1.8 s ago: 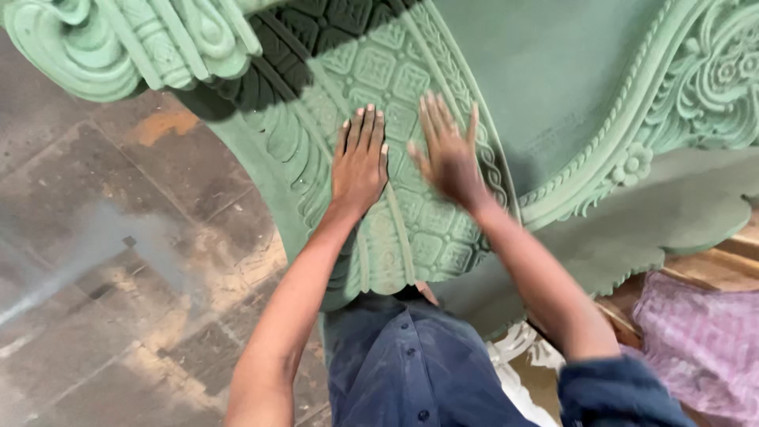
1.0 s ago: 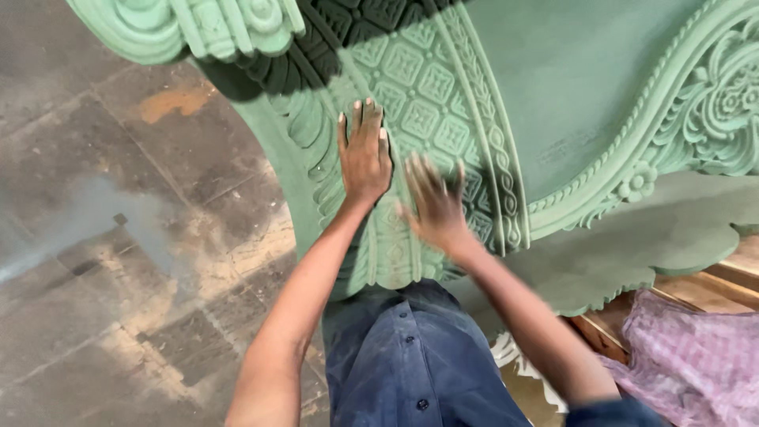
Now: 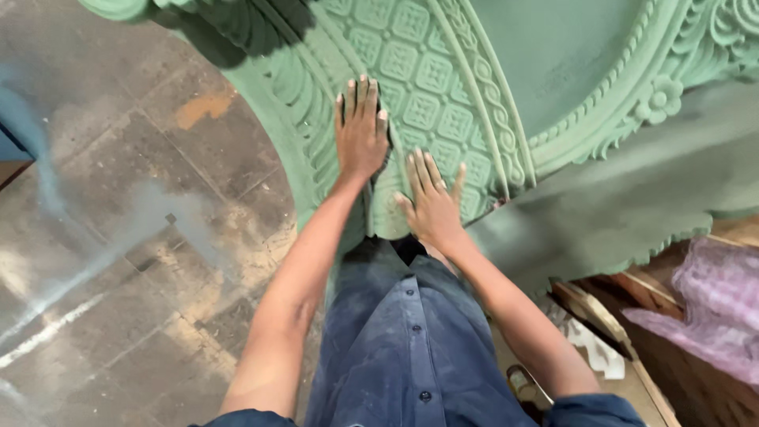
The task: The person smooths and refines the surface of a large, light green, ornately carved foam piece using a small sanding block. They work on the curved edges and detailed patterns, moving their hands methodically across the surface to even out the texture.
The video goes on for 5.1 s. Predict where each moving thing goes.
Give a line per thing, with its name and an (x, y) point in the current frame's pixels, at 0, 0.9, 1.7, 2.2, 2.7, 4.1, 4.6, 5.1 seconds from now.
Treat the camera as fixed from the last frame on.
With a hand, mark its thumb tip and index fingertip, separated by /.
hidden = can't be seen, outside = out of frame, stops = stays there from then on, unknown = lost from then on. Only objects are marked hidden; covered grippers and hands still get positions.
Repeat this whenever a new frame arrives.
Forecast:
left hand: (380, 113)/(371, 82) (385, 119)/(376, 87) (444, 234)/(442, 199) (443, 201)/(437, 168) (444, 181)/(441, 145) (458, 200)/(445, 173) stops
right hand: (399, 208)/(414, 171) (431, 244)/(450, 209) (452, 186)/(471, 151) (431, 131)/(449, 85) (460, 189)/(473, 151) (464, 204)/(452, 172) stops

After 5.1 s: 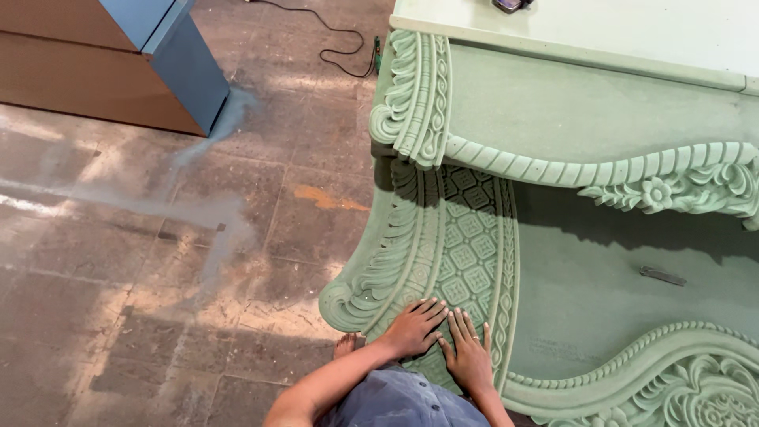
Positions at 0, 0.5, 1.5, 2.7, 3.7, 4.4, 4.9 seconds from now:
left hand: (439, 336)/(447, 310) (437, 334)/(443, 308) (435, 329)/(443, 306) (436, 321)/(438, 301) (434, 314)/(433, 291) (434, 315)/(432, 291) (433, 321)/(433, 296)
right hand: (442, 339)/(451, 312) (440, 338)/(449, 311) (445, 315)/(459, 291) (436, 336)/(446, 309) (442, 306)/(457, 281) (431, 333)/(445, 304) (431, 330)/(444, 299)

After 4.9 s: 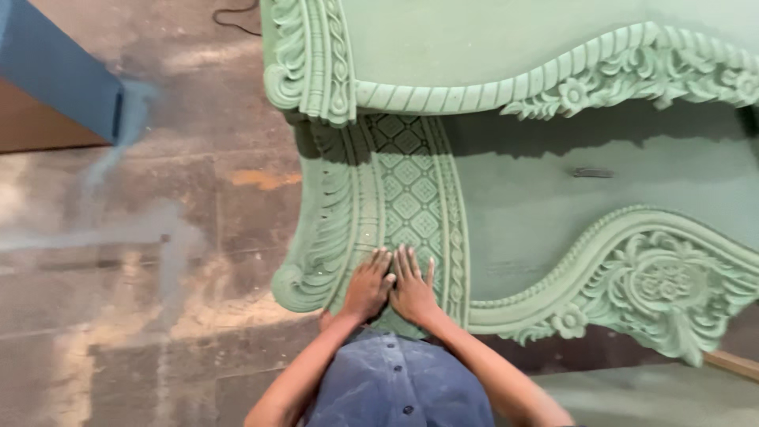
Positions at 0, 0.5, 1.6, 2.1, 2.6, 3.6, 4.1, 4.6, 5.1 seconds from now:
left hand: (393, 284)/(389, 260) (406, 288)/(395, 259) (418, 317)/(396, 288) (414, 248)/(394, 225) (409, 159)/(387, 140) (408, 124)/(394, 109) (436, 128)/(421, 113) (445, 205)/(432, 179) (441, 222)/(421, 194)
right hand: (394, 292)/(401, 260) (396, 276)/(393, 256) (438, 264)/(440, 252) (435, 231)/(443, 209) (431, 217)/(440, 196) (435, 216)/(445, 196) (439, 215)/(448, 195) (462, 206)/(470, 195) (457, 209)/(464, 198)

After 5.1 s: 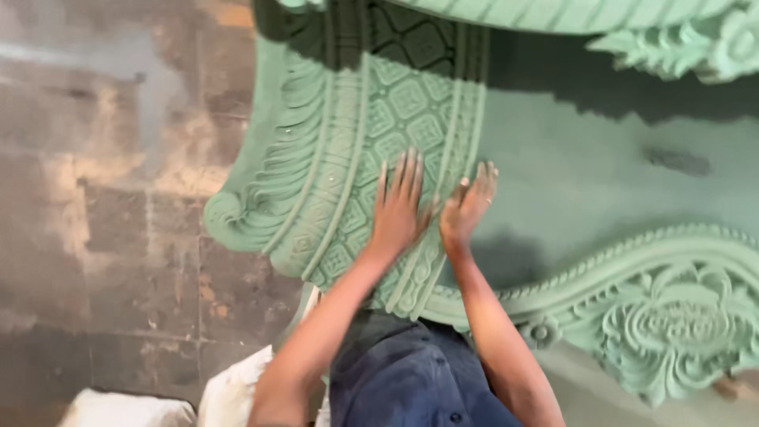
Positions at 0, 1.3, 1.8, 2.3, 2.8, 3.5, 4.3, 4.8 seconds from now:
left hand: (434, 199)/(416, 157) (344, 285)/(338, 250) (386, 315)/(371, 274) (392, 312)/(384, 273) (381, 294)/(357, 256) (396, 280)/(371, 242) (406, 298)/(389, 256) (343, 315)/(349, 286)
right hand: (464, 180)/(481, 165) (450, 172)/(469, 160) (448, 170)/(469, 160) (448, 167)/(469, 154) (456, 163)/(481, 150) (453, 166)/(480, 154) (449, 172)/(474, 159) (440, 195)/(463, 177)

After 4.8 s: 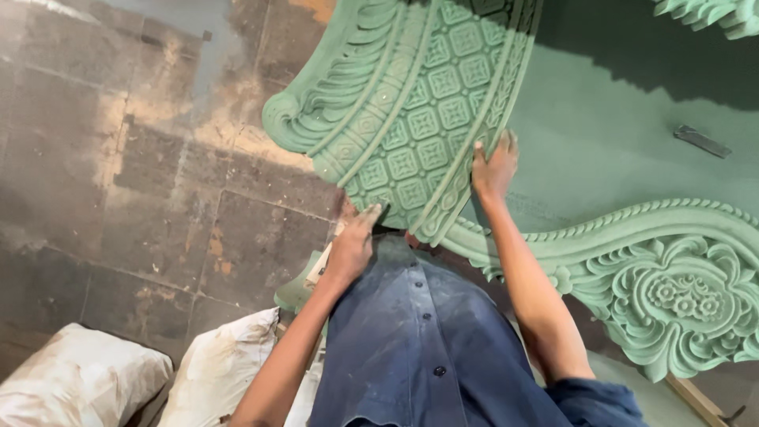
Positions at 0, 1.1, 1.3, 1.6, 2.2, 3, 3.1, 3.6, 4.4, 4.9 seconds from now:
small dark gray sanding piece: hidden (324, 169) (324, 150) (353, 170) (356, 183) (342, 180) (342, 178) (335, 184) (349, 158) (358, 154)
small dark gray sanding piece: hidden (407, 206) (402, 194) (369, 181) (373, 188) (357, 193) (359, 188) (349, 185) (365, 181) (403, 186)
left hand: (364, 235)/(376, 207) (313, 179)/(319, 160) (314, 155)/(324, 138) (348, 186)/(365, 171) (352, 198)/(370, 175) (349, 189)/(348, 185) (350, 188)/(345, 185) (345, 185)/(346, 193) (355, 170)/(360, 163) (367, 163)/(371, 152)
right hand: (477, 145)/(502, 132) (408, 183)/(414, 180) (400, 183)/(408, 179) (371, 172)/(366, 177) (375, 189)/(370, 195) (369, 190)/(379, 189) (366, 187)/(378, 187) (344, 191)/(356, 179) (357, 181)/(367, 169) (397, 186)/(407, 176)

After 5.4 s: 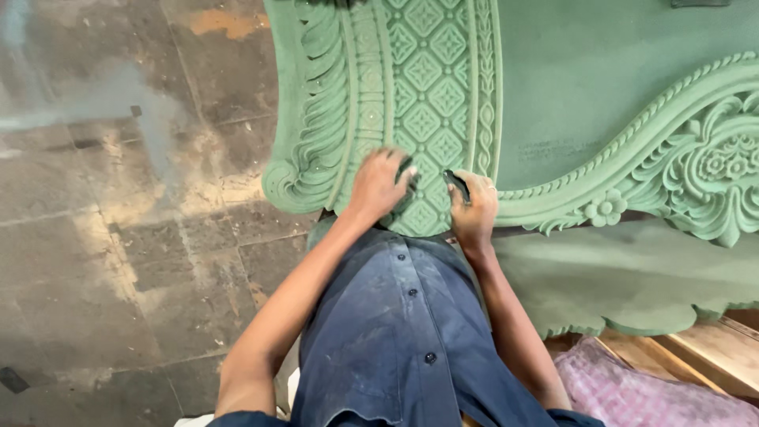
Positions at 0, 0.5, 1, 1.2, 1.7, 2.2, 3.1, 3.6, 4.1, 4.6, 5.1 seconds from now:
small dark gray sanding piece: (457, 184) (444, 136) (452, 170) (452, 196) (423, 186) (423, 180) (413, 178) (422, 195) hidden hidden hidden
left hand: (411, 173)/(405, 159) (416, 161)/(411, 131) (401, 157)/(401, 129) (394, 152)/(384, 125) (392, 148)/(380, 121) (392, 146)/(383, 120) (386, 144)/(373, 118) (383, 141)/(374, 118) (388, 139)/(378, 115) stops
right hand: (453, 188)/(458, 176) (439, 142)/(442, 129) (450, 167)/(451, 159) (455, 205)/(454, 197) (423, 186)/(417, 179) (424, 195)/(416, 182) (416, 183)/(407, 173) (421, 199)/(418, 191) (401, 205)/(399, 199) (418, 216)/(406, 202) (426, 218)/(417, 204)

